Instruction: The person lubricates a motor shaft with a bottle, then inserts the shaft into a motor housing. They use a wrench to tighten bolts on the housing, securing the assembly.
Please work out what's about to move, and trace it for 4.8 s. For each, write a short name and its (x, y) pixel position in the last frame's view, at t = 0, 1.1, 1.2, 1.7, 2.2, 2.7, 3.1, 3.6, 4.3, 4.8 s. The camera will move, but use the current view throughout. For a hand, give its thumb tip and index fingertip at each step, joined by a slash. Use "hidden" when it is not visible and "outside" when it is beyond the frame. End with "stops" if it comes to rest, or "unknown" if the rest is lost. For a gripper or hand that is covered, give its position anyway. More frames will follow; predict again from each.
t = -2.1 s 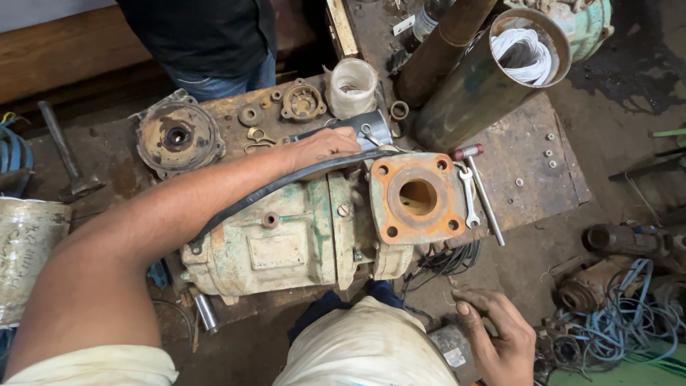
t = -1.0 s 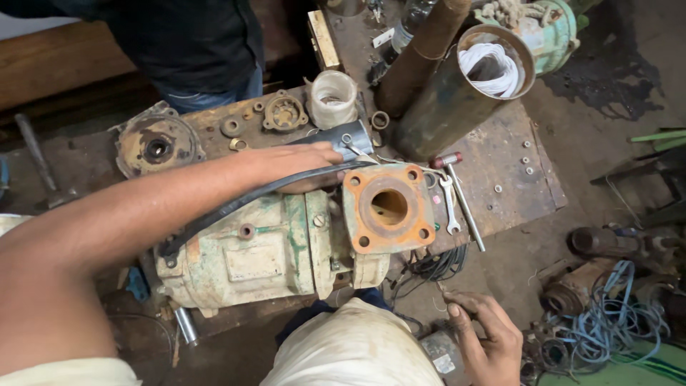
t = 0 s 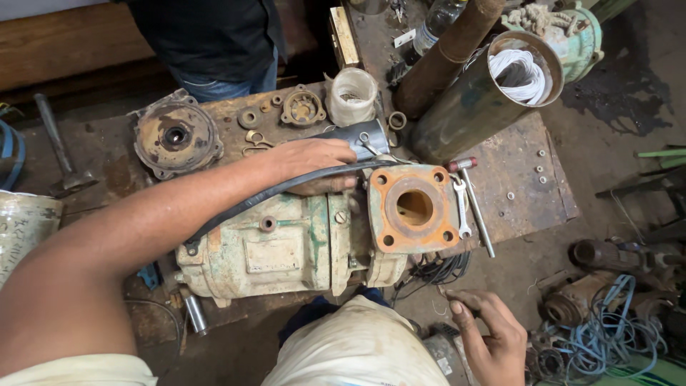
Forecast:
small steel hex nut: (510, 196) (510, 196) (510, 196) (510, 196) (510, 196) (510, 196) (518, 199) (529, 204) (477, 176) (395, 132)
left hand: (351, 187)/(344, 177) (345, 176)/(349, 171) (347, 171)/(352, 168) (352, 181)/(343, 176) (350, 183)/(348, 177) (341, 196)/(342, 187) (337, 174)/(334, 174) (356, 171)/(342, 173) (388, 145)/(367, 144) (408, 145)/(387, 121)
right hand: (456, 305)/(455, 295) (448, 303)/(448, 295) (447, 303)/(447, 293) (445, 304)/(446, 293) (453, 311)/(452, 297) (512, 226)/(515, 223) (512, 200)/(515, 194) (521, 198)/(525, 200) (465, 146)/(466, 131) (408, 134)/(408, 121)

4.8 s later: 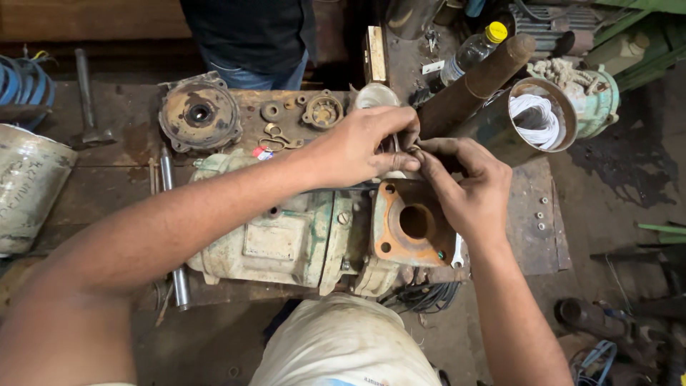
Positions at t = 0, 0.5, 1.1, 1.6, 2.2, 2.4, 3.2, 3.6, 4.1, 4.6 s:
small steel hex nut: (541, 226) (541, 226) (540, 238) (548, 206) (414, 146) (373, 166) hidden hidden hidden hidden
left hand: (422, 164)/(407, 139) (357, 179)/(367, 160) (317, 192)/(327, 173) (329, 178)/(340, 170) (343, 143)/(333, 133) (299, 184)/(290, 174) (292, 206)/(290, 180) stops
right hand: (424, 154)/(426, 142) (471, 280)/(472, 265) (537, 227)/(541, 226) (541, 198)/(544, 195) (424, 155)/(416, 144) (380, 168)/(373, 162) (373, 180)/(365, 176) (371, 178)/(367, 176) (370, 176)/(366, 173) (370, 177)/(366, 171)

